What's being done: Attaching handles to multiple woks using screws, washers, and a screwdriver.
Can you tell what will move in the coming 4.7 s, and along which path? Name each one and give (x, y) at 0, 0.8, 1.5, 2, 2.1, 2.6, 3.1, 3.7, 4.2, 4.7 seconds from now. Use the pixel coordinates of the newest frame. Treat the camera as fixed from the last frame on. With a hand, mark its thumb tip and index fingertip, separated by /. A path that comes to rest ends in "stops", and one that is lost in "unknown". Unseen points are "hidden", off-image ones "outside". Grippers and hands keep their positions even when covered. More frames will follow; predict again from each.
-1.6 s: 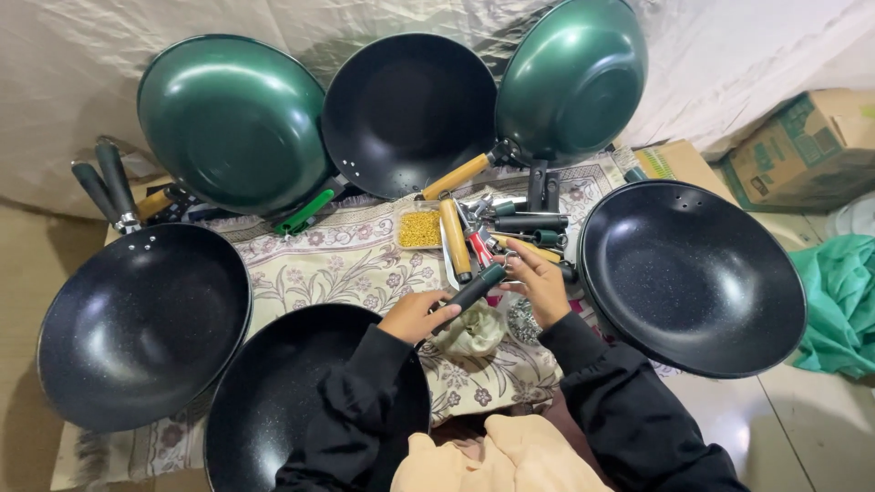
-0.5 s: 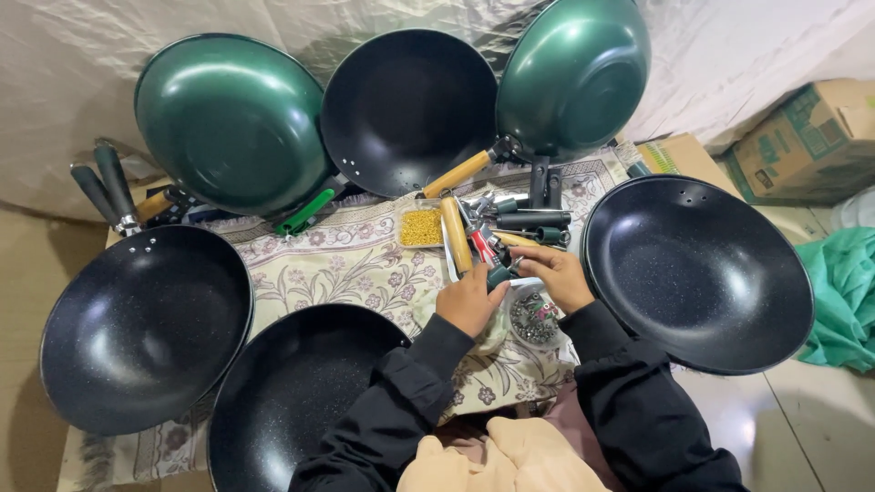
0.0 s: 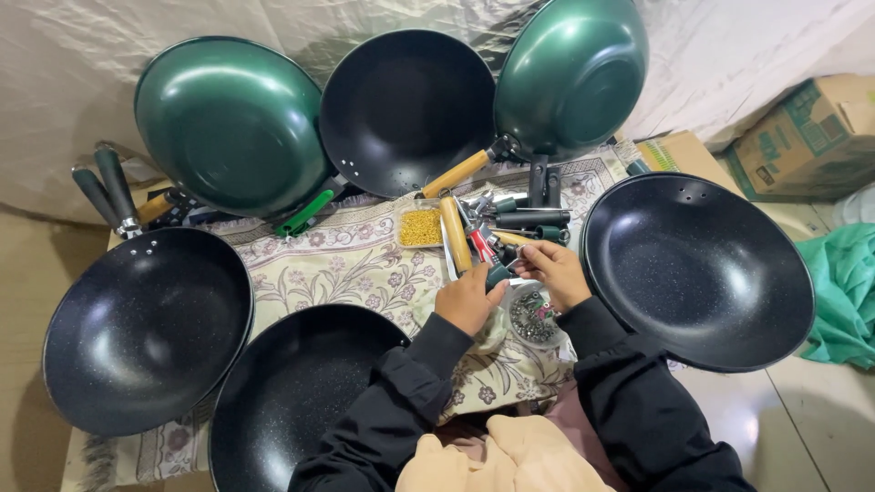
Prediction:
right hand: (526, 247)/(520, 248) (515, 249)/(509, 254) (513, 253)/(509, 260) (512, 253)/(508, 257) (512, 252)/(508, 256) (512, 256)/(507, 246) (516, 250)/(517, 267) (526, 244)/(523, 261) (517, 258)/(521, 274) (520, 251)/(524, 270)

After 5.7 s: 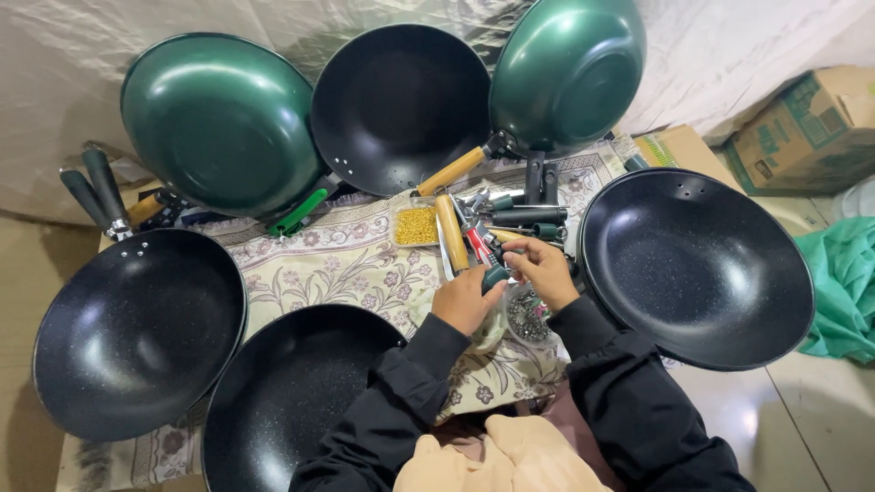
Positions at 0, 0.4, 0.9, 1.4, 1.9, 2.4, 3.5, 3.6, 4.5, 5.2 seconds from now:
left hand: (505, 282)/(487, 271) (504, 279)/(484, 268) (501, 278)/(483, 267) (502, 280)/(485, 270) (500, 278)/(484, 273) (492, 278)/(477, 271) (494, 278)/(479, 271) (494, 279)/(479, 271) (482, 281)/(481, 276) (484, 278)/(475, 275)
right hand: (506, 255)/(505, 246) (510, 272)/(504, 246) (510, 264)/(504, 249) (513, 244)/(514, 266) (512, 257)/(507, 248) (510, 259)/(506, 244) (510, 250)/(508, 247) stops

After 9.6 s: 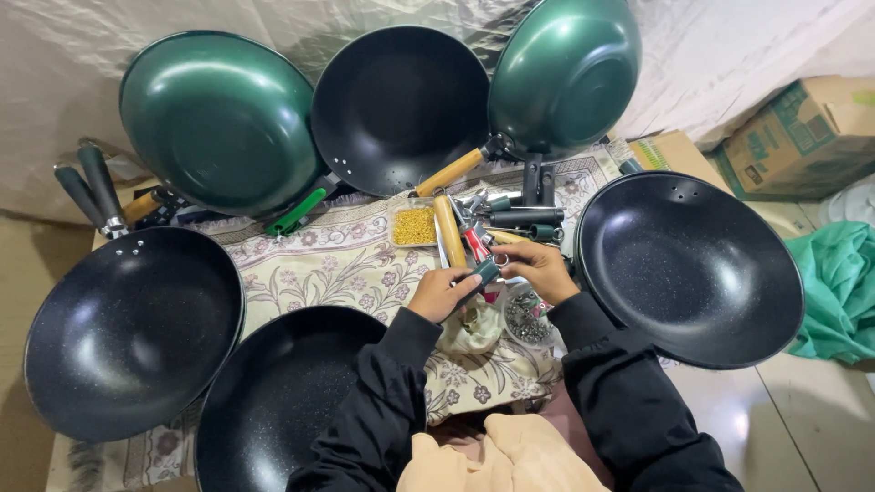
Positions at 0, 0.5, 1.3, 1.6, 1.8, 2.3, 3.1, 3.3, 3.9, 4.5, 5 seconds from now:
left hand: (476, 280)/(477, 279) (476, 282)/(476, 280) (475, 282)/(476, 281) (476, 282)/(476, 280) (475, 282)/(476, 280) (483, 280)/(474, 279) (488, 283)/(476, 274) (490, 284)/(477, 278) (488, 283)/(476, 273) (484, 309)/(469, 290) (480, 302)/(467, 285)

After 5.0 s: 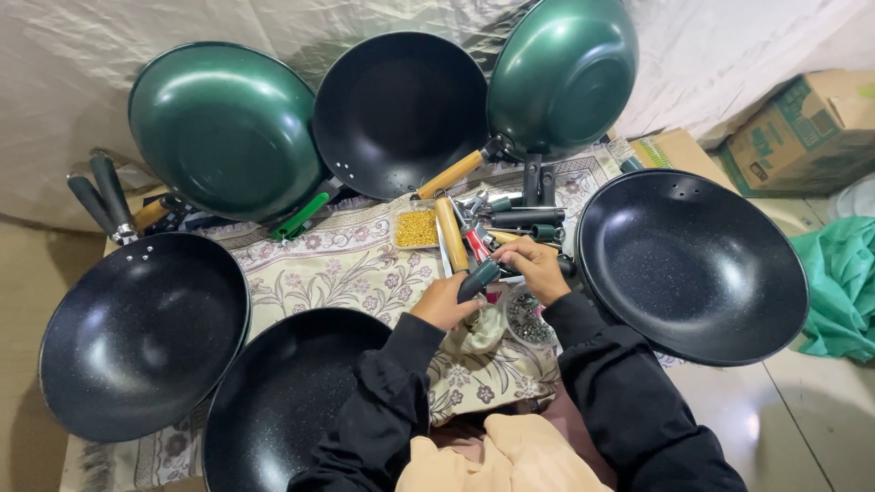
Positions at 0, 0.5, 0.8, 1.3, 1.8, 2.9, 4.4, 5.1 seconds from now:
black wok with dark green-tipped handle: (316, 410) (318, 411) (318, 412) (317, 412) (316, 411) (316, 410) (324, 407) (343, 391)
left hand: (481, 305)/(469, 288) (472, 305)/(462, 280) (471, 304)/(462, 281) (478, 306)/(465, 284) (471, 304)/(463, 283) (469, 307)/(463, 282) (465, 309)/(458, 286) (466, 311)/(436, 312)
right hand: (501, 257)/(496, 257) (499, 252)/(496, 258) (495, 250)/(493, 257) (491, 252)/(499, 274) (492, 249)/(505, 279) (489, 249)/(506, 276) (494, 244)/(506, 269) (518, 225)/(527, 255)

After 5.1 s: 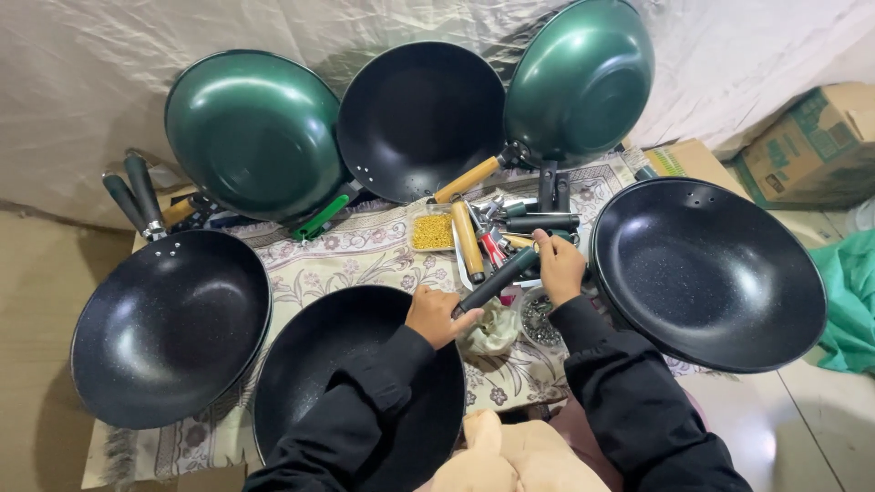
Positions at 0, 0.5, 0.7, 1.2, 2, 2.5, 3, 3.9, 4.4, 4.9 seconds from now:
black wok with dark green-tipped handle: (358, 390) (363, 365) stops
left hand: (482, 314)/(452, 314) (484, 293)/(457, 288) (461, 271)/(442, 281) (422, 228)/(422, 230) (420, 226)/(415, 224) (426, 223)/(426, 210) (416, 218)/(422, 209) (418, 202)/(420, 188) (422, 217)/(424, 196) (437, 234)/(435, 214)
right hand: (536, 231)/(544, 261) (516, 220)/(519, 206) (462, 227)/(462, 217) (429, 219)/(435, 222) (431, 223)/(433, 224) (427, 208)/(431, 204) (431, 204)/(435, 199) (452, 223)/(452, 225) (480, 215)/(481, 222) (514, 229)/(512, 232)

